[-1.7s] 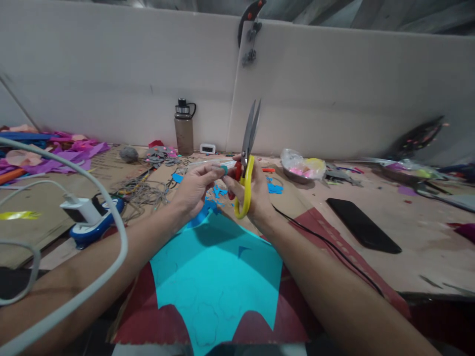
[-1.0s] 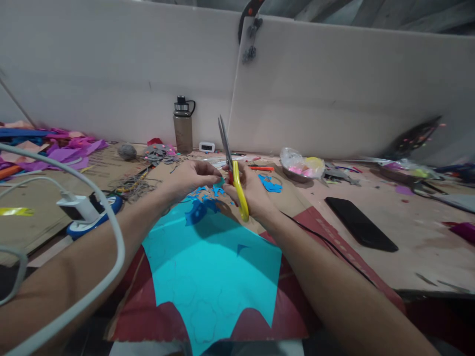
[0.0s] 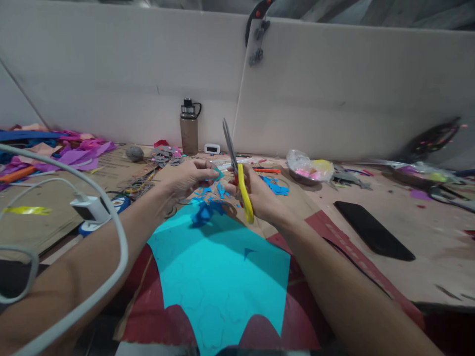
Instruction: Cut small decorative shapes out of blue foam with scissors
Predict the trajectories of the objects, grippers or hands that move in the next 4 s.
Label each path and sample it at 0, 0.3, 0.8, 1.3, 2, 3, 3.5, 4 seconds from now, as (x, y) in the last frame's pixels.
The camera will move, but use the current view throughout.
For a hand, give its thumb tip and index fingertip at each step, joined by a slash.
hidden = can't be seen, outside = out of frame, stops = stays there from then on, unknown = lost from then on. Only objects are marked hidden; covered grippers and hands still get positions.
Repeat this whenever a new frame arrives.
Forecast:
scissors with yellow and red handles: (234, 177) (235, 177) (230, 181) (252, 166) hidden (246, 170) (248, 169) (242, 177)
small turquoise cutout: (218, 172) (209, 162) (203, 156) (227, 170) (234, 176) (234, 178) (225, 176) (217, 166)
left hand: (221, 177)/(214, 176) (211, 162)/(206, 162) (203, 157)/(199, 156) (227, 170)/(220, 172) (235, 180)/(233, 180) (235, 181)/(231, 183) (227, 177)/(222, 178) (218, 165)/(213, 167)

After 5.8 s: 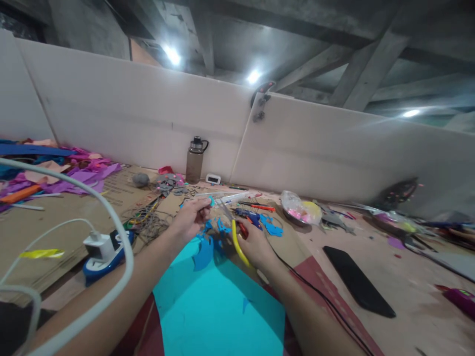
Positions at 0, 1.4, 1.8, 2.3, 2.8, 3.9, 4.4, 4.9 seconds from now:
scissors with yellow and red handles: (233, 224) (232, 231) (231, 234) (231, 236) (233, 239) (240, 246) stops
small turquoise cutout: (212, 201) (217, 202) (216, 203) (218, 204) (223, 213) (235, 225) stops
left hand: (214, 200)/(208, 204) (216, 200)/(215, 202) (217, 200)/(213, 202) (220, 202)/(217, 205) (226, 211)/(223, 215) (237, 225)/(236, 224) (238, 226)/(235, 230) (236, 221)/(232, 227)
right hand: (236, 233)/(232, 223) (236, 242)/(232, 234) (236, 244)/(234, 235) (242, 249)/(232, 237) unknown

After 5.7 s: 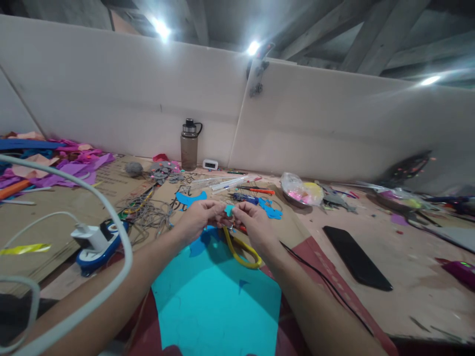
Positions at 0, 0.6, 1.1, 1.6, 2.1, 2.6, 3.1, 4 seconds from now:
scissors with yellow and red handles: (232, 233) (232, 233) (232, 233) (232, 233) (232, 233) (232, 233) (232, 233) (242, 222)
small turquoise cutout: (229, 210) (225, 207) (227, 209) (229, 208) (228, 208) (213, 194) (205, 190) (203, 194)
left hand: (228, 204)/(228, 213) (228, 206)/(222, 211) (233, 212)/(228, 215) (233, 211)/(229, 217) (232, 210)/(227, 217) (218, 196)/(215, 202) (206, 189)/(204, 195) (208, 193)/(203, 193)

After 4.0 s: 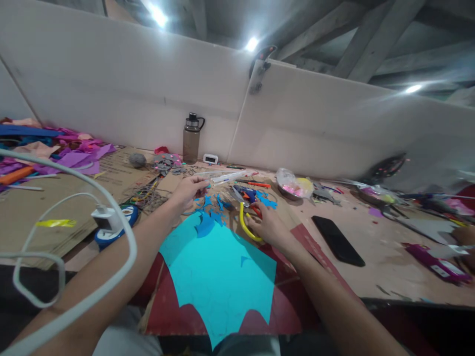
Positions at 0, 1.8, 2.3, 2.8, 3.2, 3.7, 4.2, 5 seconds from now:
small turquoise cutout: (208, 183) (222, 185) (226, 196) stops
irregular blue foam piece: (205, 225) (229, 190) (227, 189) (225, 193) (224, 190) (228, 189) stops
left hand: (213, 182)/(208, 182) (224, 189)/(218, 190) (225, 187)/(218, 181) (227, 189)/(220, 190) (227, 195)/(222, 198) (232, 194)/(228, 199) (226, 196)/(221, 199) (223, 188)/(225, 195)

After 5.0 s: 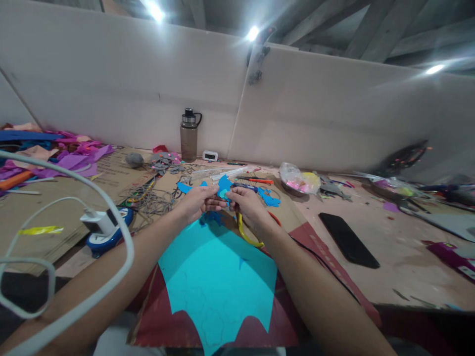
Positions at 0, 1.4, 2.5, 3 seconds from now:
small turquoise cutout: (223, 194) (222, 194) (221, 195) (216, 186)
irregular blue foam piece: (223, 187) (219, 185) (217, 185) (212, 180)
left hand: (220, 187)/(221, 195) (225, 190)/(217, 196) (221, 192)/(216, 196) (216, 187)/(211, 190)
right hand: (223, 191)/(229, 197) (224, 187)/(228, 196) (222, 191)/(226, 196) (235, 192)/(236, 197)

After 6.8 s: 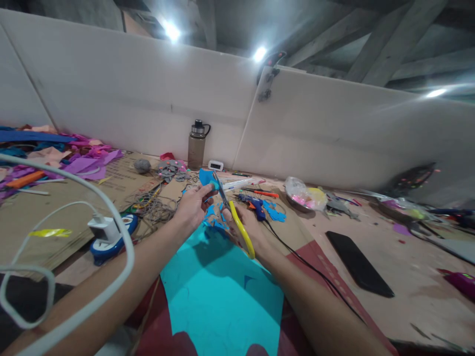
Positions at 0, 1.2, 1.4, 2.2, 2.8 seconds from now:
small turquoise cutout: (215, 185) (213, 186) (213, 187) (210, 187) (201, 186)
left hand: (213, 185)/(208, 187) (214, 185)/(208, 187) (215, 186)/(208, 187) (213, 187)/(208, 186) (205, 185)/(197, 184)

